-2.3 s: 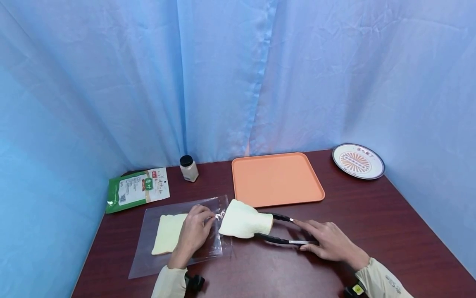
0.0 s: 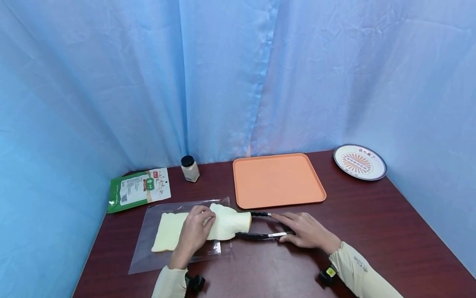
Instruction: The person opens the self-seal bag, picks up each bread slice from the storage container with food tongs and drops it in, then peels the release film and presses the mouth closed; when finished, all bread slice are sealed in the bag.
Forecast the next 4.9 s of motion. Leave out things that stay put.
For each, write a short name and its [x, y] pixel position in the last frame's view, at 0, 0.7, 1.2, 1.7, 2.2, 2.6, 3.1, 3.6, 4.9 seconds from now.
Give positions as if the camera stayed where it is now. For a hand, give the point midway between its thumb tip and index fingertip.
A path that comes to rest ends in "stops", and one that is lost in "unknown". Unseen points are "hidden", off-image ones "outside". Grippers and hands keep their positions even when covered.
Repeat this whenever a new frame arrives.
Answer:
black-tipped metal food tongs: [276, 227] [272, 227] [272, 224] [273, 226] [271, 227] [265, 225] [257, 224] [249, 224] [230, 225]
white bread slice: [225, 223] [221, 224] [221, 221] [222, 223] [220, 225] [215, 225] [208, 225] [201, 224] [183, 226]
right hand: [278, 227] [273, 226] [273, 224] [275, 225] [273, 226] [267, 224] [259, 224] [252, 223] [233, 224]

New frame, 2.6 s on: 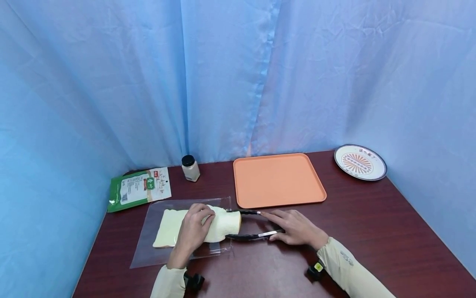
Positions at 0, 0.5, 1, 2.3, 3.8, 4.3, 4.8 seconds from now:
black-tipped metal food tongs: [266, 225] [257, 224] [249, 224] [230, 225] [225, 225] [234, 223] [250, 223]
white bread slice: [216, 224] [209, 224] [201, 223] [183, 225] [176, 227] stops
right hand: [268, 224] [259, 224] [252, 223] [233, 224] [229, 224] [237, 223] [253, 222]

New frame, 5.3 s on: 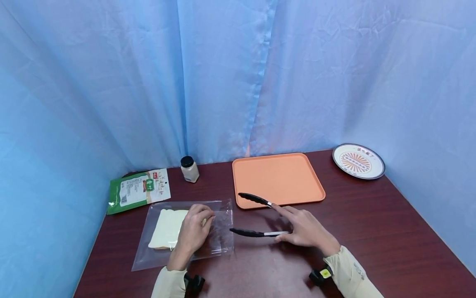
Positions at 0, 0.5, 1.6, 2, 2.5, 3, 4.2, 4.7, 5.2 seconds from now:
black-tipped metal food tongs: [274, 221] [308, 217] [361, 220] [364, 223] [364, 225] stops
left hand: [219, 215] [220, 215] [219, 215] [219, 215] [219, 215] [220, 215] [217, 212] [220, 202] [227, 194]
right hand: [277, 221] [312, 216] [360, 215] [365, 217] [365, 219] [365, 219] [278, 195] [248, 190] [240, 191]

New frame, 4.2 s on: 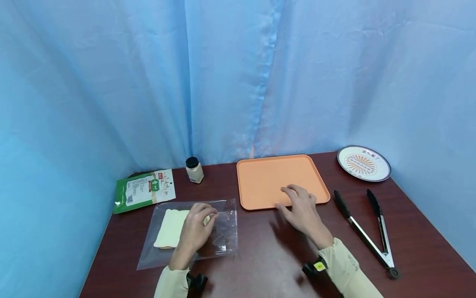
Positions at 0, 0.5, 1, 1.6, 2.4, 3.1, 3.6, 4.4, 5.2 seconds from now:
left hand: [222, 213] [224, 202] [231, 195] [234, 202] [231, 199] stops
right hand: [282, 196] [252, 191] [244, 192] [238, 196] [237, 196] [234, 195] [236, 195] [247, 195] [253, 195]

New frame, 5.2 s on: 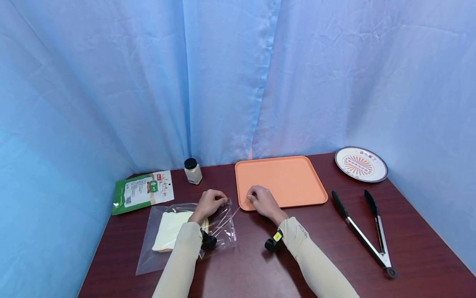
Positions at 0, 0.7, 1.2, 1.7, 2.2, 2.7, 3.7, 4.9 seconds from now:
thin translucent release film strip: [234, 215] [243, 216] [248, 218] [253, 218] [261, 219] [283, 218] [292, 228] hidden
left hand: [231, 199] [232, 199] [231, 199] [231, 199] [231, 199] [231, 199] [232, 199] [208, 196]
right hand: [252, 195] [261, 194] [268, 194] [278, 195] [289, 197] [307, 201] [318, 209] [266, 229]

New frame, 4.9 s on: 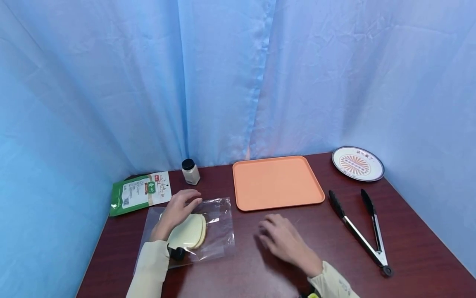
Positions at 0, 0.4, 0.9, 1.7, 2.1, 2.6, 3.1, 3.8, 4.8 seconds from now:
white bread slice: [180, 232] [180, 232] [181, 232] [182, 245] [184, 255] [184, 257] [183, 257] [183, 257] [188, 244]
white bread slice: [182, 234] [182, 234] [183, 235] [184, 246] hidden hidden hidden hidden [188, 236]
clear self-seal plastic bag: [187, 234] [187, 233] [187, 233] [183, 244] [187, 251] [186, 254] [186, 253] [186, 252] [189, 233]
left hand: [206, 196] [198, 208] [198, 211] [183, 232] [183, 253] [178, 247] [155, 224] [169, 227] [162, 218]
right hand: [263, 229] [222, 259] [210, 273] [224, 243] [222, 233] [225, 227] [231, 218] [215, 224] [216, 211]

